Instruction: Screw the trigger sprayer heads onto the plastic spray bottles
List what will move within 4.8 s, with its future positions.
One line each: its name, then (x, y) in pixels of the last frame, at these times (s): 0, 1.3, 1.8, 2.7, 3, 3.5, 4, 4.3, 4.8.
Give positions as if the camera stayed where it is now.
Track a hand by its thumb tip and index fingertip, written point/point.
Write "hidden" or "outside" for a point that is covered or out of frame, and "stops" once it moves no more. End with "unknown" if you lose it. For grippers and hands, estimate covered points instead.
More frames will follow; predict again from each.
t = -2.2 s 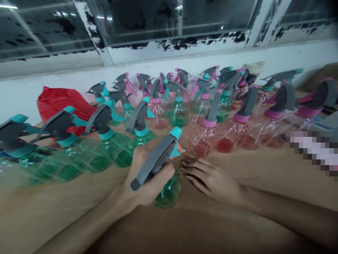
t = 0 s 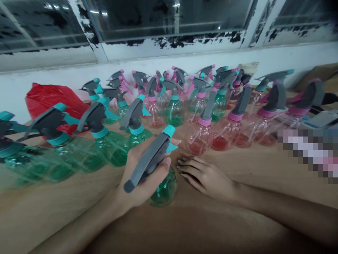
green spray bottle with grey and teal trigger: (158, 173) (159, 173) (161, 174) (173, 148) (173, 137) (172, 132) (171, 130) stops
left hand: (168, 160)/(176, 148) (170, 157)/(177, 142) (176, 155)/(174, 146) (138, 185)/(136, 173) (126, 203)/(126, 192) (148, 194)/(150, 188) (180, 180)/(184, 161) (190, 165)/(184, 140) (187, 178)/(189, 162)
right hand: (185, 177)/(176, 171) (185, 176)/(176, 170) (172, 202)/(172, 167) (167, 168)/(179, 143) (167, 153)/(181, 128) (170, 149)/(181, 122) (217, 136)/(216, 127) (204, 135)/(212, 115) (196, 134)/(205, 124)

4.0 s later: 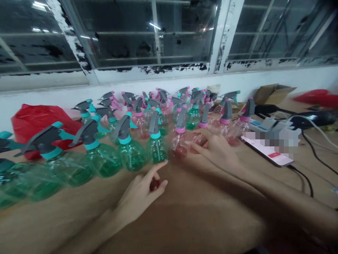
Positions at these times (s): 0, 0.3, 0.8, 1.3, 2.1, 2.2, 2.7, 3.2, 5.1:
pink spray bottle with grey and pink trigger: (180, 135) (180, 134) (180, 135) (181, 158) (147, 189) (147, 185) (150, 172) (147, 171) (146, 171)
left hand: (164, 181)/(167, 165) (172, 168)/(167, 148) (171, 179)/(173, 166) (173, 177)/(169, 157) (153, 173)/(159, 161) (153, 170)/(161, 159) (156, 165)/(169, 157) (156, 164)/(165, 158) (153, 163)/(159, 161)
right hand: (190, 142)/(190, 135) (182, 141)/(187, 126) (176, 142)/(184, 134) (175, 172)/(184, 154) (164, 219)/(157, 173) (175, 197)/(169, 169) (177, 175)/(172, 175) (174, 178)/(171, 180) (174, 184)/(165, 179)

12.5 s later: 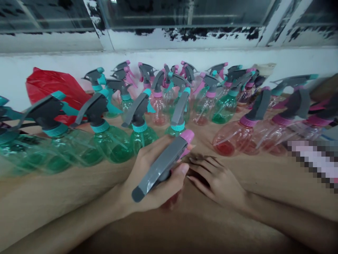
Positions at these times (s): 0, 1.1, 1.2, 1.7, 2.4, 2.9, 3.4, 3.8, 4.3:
pink spray bottle with grey and pink trigger: (167, 178) (218, 154) (217, 146) (210, 129) (207, 125) stops
pink spray bottle with grey and pink trigger: (242, 128) (242, 128) (242, 128) (242, 128) (242, 128) (243, 124) (247, 129) (255, 141) (256, 143)
left hand: (183, 166)/(192, 156) (202, 187)/(198, 155) (184, 191)/(185, 169) (180, 188)/(187, 186) (212, 178)/(215, 176) (236, 160)/(233, 150) (233, 157)/(229, 145) (224, 162)/(221, 147) (222, 165)/(221, 148)
right hand: (192, 178)/(188, 168) (219, 176)/(225, 152) (217, 166)/(224, 143) (209, 145)/(218, 124) (263, 140)/(263, 132) (235, 136)/(248, 116) (241, 143)/(251, 125) (251, 157)/(261, 135) (251, 160)/(260, 139)

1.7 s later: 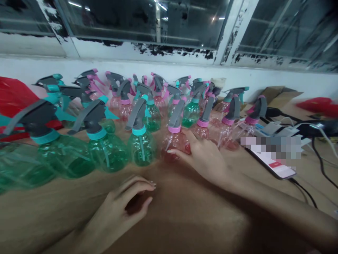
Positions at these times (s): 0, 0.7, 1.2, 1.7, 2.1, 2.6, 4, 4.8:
pink spray bottle with grey and pink trigger: (201, 128) (201, 128) (201, 128) (204, 132) (209, 142) (209, 144) (80, 220) hidden
left hand: (146, 198)/(153, 194) (175, 181)/(178, 179) (195, 161)/(194, 152) (192, 159)/(191, 147) (185, 164)/(185, 151) (185, 167)/(186, 151) (105, 198)/(116, 195) unknown
right hand: (173, 150)/(182, 129) (214, 140)/(216, 134) (196, 139)/(206, 121) (200, 145)/(208, 129) (206, 157)/(215, 137) (206, 159)/(215, 140) (158, 208)/(152, 184) (158, 201)/(150, 181)

